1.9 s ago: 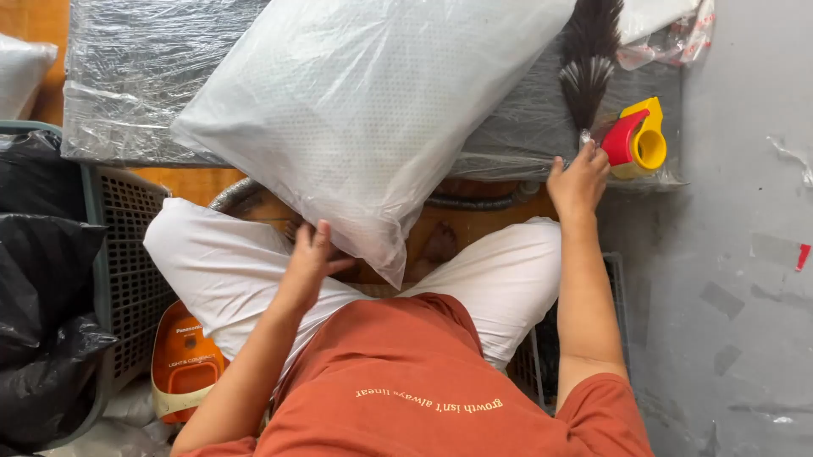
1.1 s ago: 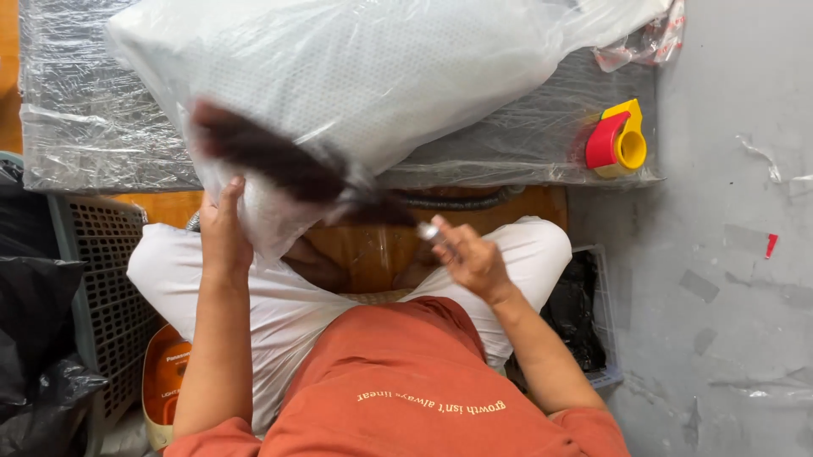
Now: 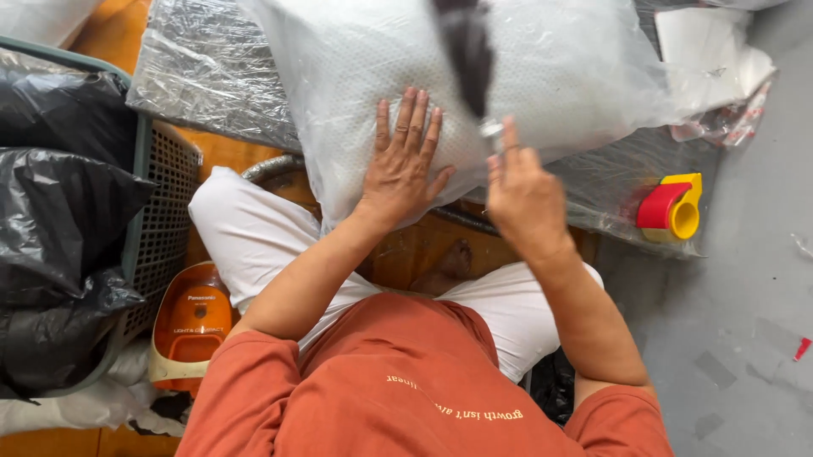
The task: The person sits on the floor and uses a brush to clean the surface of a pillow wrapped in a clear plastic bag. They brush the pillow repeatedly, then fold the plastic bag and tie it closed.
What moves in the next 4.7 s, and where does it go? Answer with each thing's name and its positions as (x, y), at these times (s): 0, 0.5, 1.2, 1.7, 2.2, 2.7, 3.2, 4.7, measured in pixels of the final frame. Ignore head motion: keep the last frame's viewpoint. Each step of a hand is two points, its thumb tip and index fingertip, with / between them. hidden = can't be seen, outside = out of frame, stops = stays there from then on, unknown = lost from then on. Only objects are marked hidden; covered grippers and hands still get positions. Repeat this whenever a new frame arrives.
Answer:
white pillow in clear plastic bag: (445, 70) (450, 60) (445, 109) (429, 124) (423, 92) (425, 77) (420, 77) (433, 105)
dark feather duster: (470, 63) (294, 111) (607, 121) (610, 166) (598, 143) (563, 141) (532, 160) (382, 152)
left hand: (452, 169)/(437, 112) (447, 169)/(437, 116) (450, 183)/(429, 118) (300, 152)/(288, 135) (364, 166)/(307, 128) (342, 107)/(290, 76) (399, 104)/(352, 83) (406, 217)/(357, 148)
right hand: (510, 154)/(533, 114) (409, 161)/(394, 116) (576, 193)/(574, 195) (548, 221)/(536, 229) (569, 203)/(575, 212) (528, 215)/(539, 216) (540, 266)/(527, 272) (465, 263)/(474, 266)

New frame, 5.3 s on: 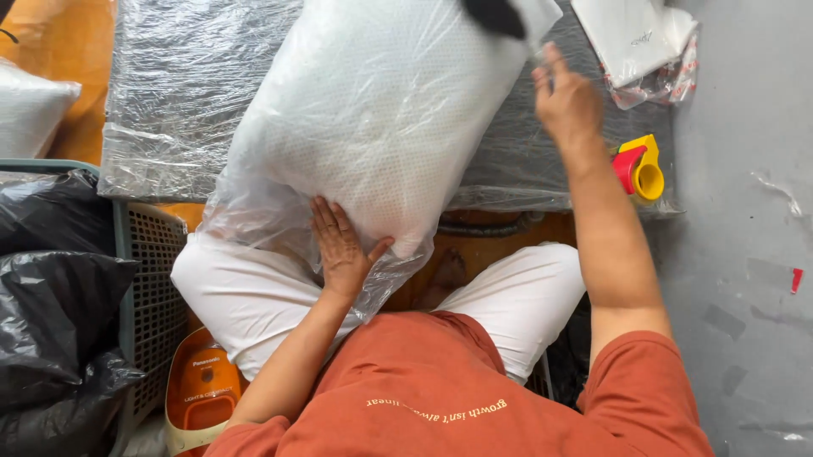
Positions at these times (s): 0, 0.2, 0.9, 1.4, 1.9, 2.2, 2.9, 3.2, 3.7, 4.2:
white pillow in clear plastic bag: (375, 114) (376, 110) (372, 124) (378, 131) (372, 145) (354, 171) (352, 163) (352, 163) (400, 143) (425, 112)
dark feather duster: (502, 19) outside (523, 18) (550, 87) (377, 205) (392, 207) (424, 162) (483, 148) (543, 131) (313, 51)
left hand: (395, 238)/(332, 205) (396, 238)/(335, 207) (397, 241)/(338, 203) (397, 243)/(339, 201) (396, 254)/(354, 230) (396, 298)/(348, 258) (359, 340)/(361, 311) (286, 169)/(211, 139) (343, 166)/(312, 151) (287, 142)/(279, 128)
right hand: (527, 75)/(533, 44) (541, 9)/outside (510, 53)/(523, 33) (546, 151)/(553, 142) (462, 264)/(460, 246) (463, 291)/(468, 269) (450, 265)/(449, 263) (427, 249)/(443, 251) (426, 211)/(445, 224) (322, 143)/(325, 124)

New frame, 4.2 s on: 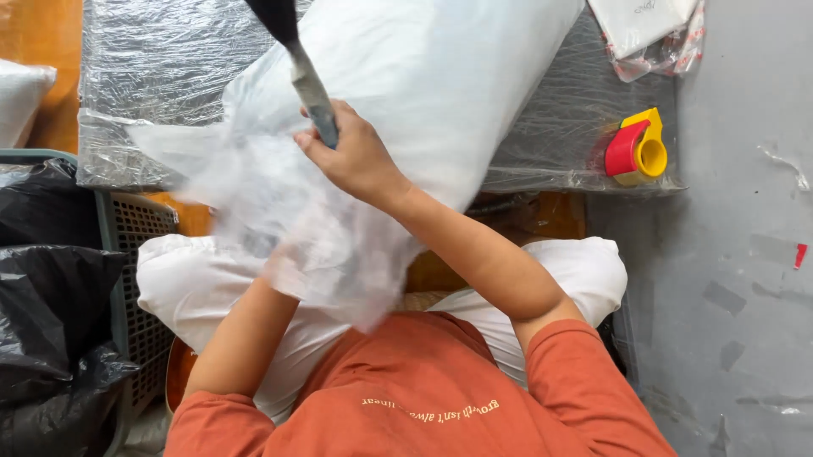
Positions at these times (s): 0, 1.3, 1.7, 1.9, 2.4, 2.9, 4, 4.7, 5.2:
white pillow in clear plastic bag: (413, 95) (369, 108) (347, 109) (347, 98) (358, 94) (378, 87) (378, 98) (372, 92) (389, 92)
dark feather duster: (286, 32) (363, 129) (554, 93) (428, 93) (497, 19) (281, 108) (354, 108) outside (596, 44)
left hand: (262, 133)/(257, 116) (210, 141)/(210, 129) (152, 85)/(89, 94) (381, 144)/(298, 81) (393, 189)/(344, 119) (385, 198)/(341, 128) (111, 167)/(125, 163) (342, 234)/(322, 179) (256, 190)/(283, 138)
right hand: (301, 133)/(305, 112) (448, 230)/(441, 194) (565, 182)/(579, 159) (497, 180)/(500, 152) (542, 62)/(540, 34) (388, 161)/(376, 125) (393, 215)/(393, 191) (567, 18)/(556, 11) (617, 96)/(624, 84)

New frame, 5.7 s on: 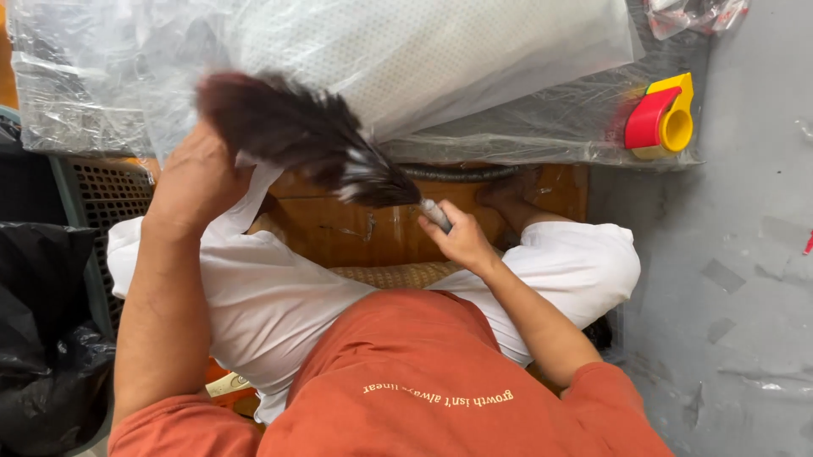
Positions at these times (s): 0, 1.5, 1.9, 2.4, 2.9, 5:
white pillow in clear plastic bag: (406, 57) (351, 25) (351, 25) (358, 28) (377, 33) (444, 49)
dark feather duster: (330, 150) (199, 95) (242, 111) outside outside hidden
left hand: (232, 161)/(259, 92) (17, 100)/(34, 91) (129, 95)/(109, 87) (334, 189)/(290, 102) (382, 155)/(360, 118) (346, 181)/(337, 179)
right hand: (423, 220)/(441, 228) (277, 136)/(281, 183) (377, 178)/(358, 173) (638, 2)/outside (530, 86)/(525, 95) unknown

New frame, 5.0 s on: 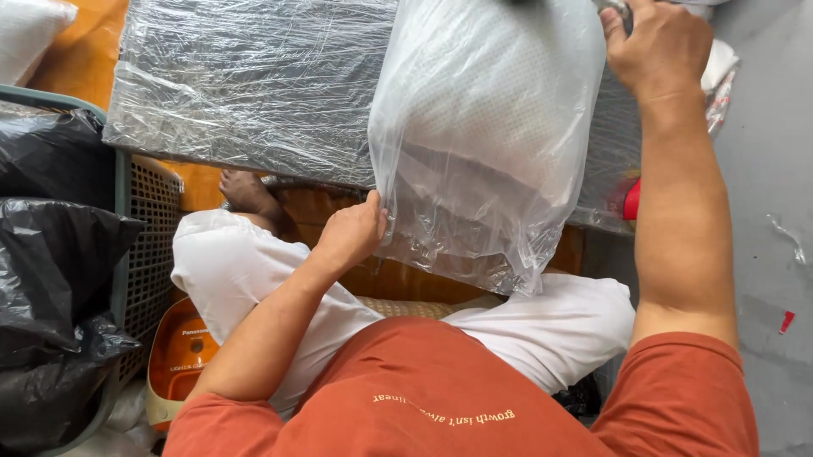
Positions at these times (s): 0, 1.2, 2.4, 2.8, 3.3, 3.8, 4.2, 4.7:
white pillow in clear plastic bag: (483, 114) (488, 130) (479, 147) (486, 137) (517, 122) (470, 102) (454, 101) (455, 107)
dark feather duster: hidden (678, 132) hidden hidden hidden (617, 105) stops
left hand: (382, 212)/(373, 210) (409, 71)/(367, 45) (421, 120)/(370, 81) (422, 118)/(387, 95) (437, 112)/(402, 114) (406, 154)/(419, 154) (356, 191)/(378, 192) (413, 190)/(383, 178)

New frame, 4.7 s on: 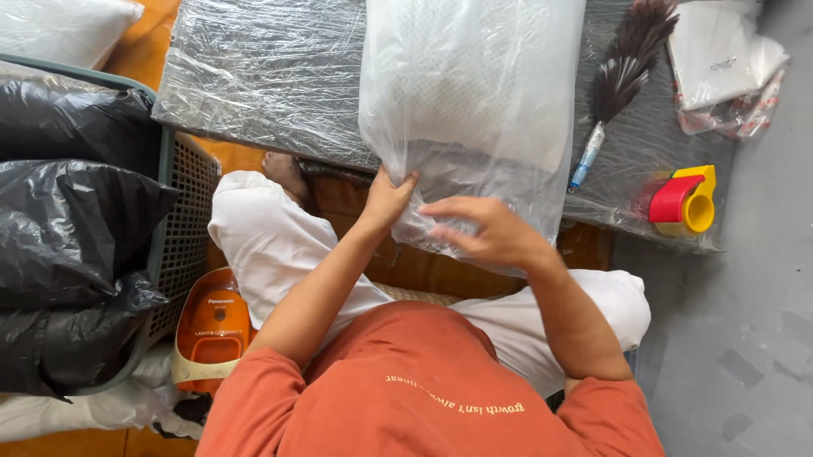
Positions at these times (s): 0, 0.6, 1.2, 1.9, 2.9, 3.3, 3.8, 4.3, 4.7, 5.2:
white pillow in clear plastic bag: (470, 95) (462, 111) (461, 111) (454, 93) (448, 77) (450, 91) stops
dark feather duster: (619, 83) (619, 78) (438, 170) (426, 51) outside (498, 156) (563, 86) (487, 135) (630, 64) (373, 66)
left hand: (426, 176)/(399, 166) (389, 178)/(369, 176) (377, 196)/(368, 195) (416, 149)/(376, 100) (432, 151)/(409, 91) (361, 70)/(328, 41) (310, 61)/(306, 53) (337, 73)/(325, 69) (405, 102)/(359, 63) (449, 145)/(418, 104)
right hand: (439, 246)/(432, 202) (584, 155)/(604, 153) (533, 208)/(529, 188) (526, 126)/(533, 95) (640, 40)/(642, 55) (575, 203)/(599, 198) (569, 200)/(591, 205) (559, 210)/(583, 217) (623, 150)/(636, 141) (482, 80)/(474, 46)

